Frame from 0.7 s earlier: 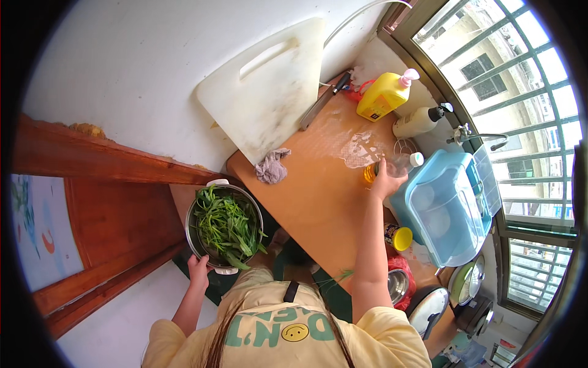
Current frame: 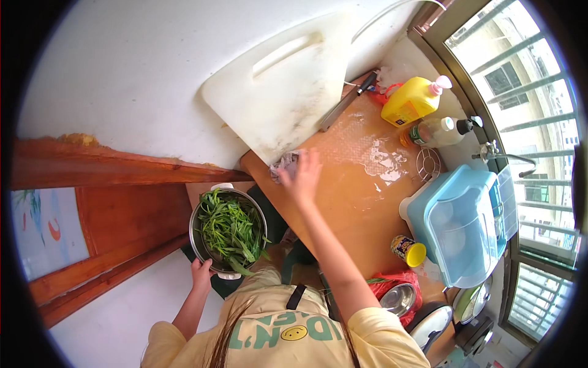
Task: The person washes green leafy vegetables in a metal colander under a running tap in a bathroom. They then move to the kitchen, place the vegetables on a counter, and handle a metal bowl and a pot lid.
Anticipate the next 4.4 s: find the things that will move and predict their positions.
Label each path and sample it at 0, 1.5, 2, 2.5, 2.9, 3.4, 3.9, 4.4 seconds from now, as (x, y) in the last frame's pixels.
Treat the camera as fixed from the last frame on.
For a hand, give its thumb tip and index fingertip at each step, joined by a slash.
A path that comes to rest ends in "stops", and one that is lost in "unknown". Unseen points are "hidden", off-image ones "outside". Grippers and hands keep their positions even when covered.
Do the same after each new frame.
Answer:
metal colander of leafy greens: (228, 231) (208, 246) (187, 251) (184, 246) (190, 241) (193, 245) (211, 237) (301, 225)
gray cleaning rag: (286, 167) (243, 203) (393, 175) (286, 196) (291, 193) (399, 157) (244, 204) (397, 181)
left hand: (210, 259)/(210, 255) (194, 273)/(194, 269) (183, 281)/(182, 279) (180, 274)/(179, 272) (183, 269)/(182, 267) (184, 273)/(182, 270) (191, 262)/(191, 257) (265, 244)/(267, 236)
right hand: (294, 166)/(312, 151) (256, 214)/(248, 204) (384, 185)/(388, 177) (303, 216)/(299, 206) (287, 211)/(287, 201) (393, 161)/(397, 153) (255, 217)/(248, 208) (401, 182)/(411, 173)

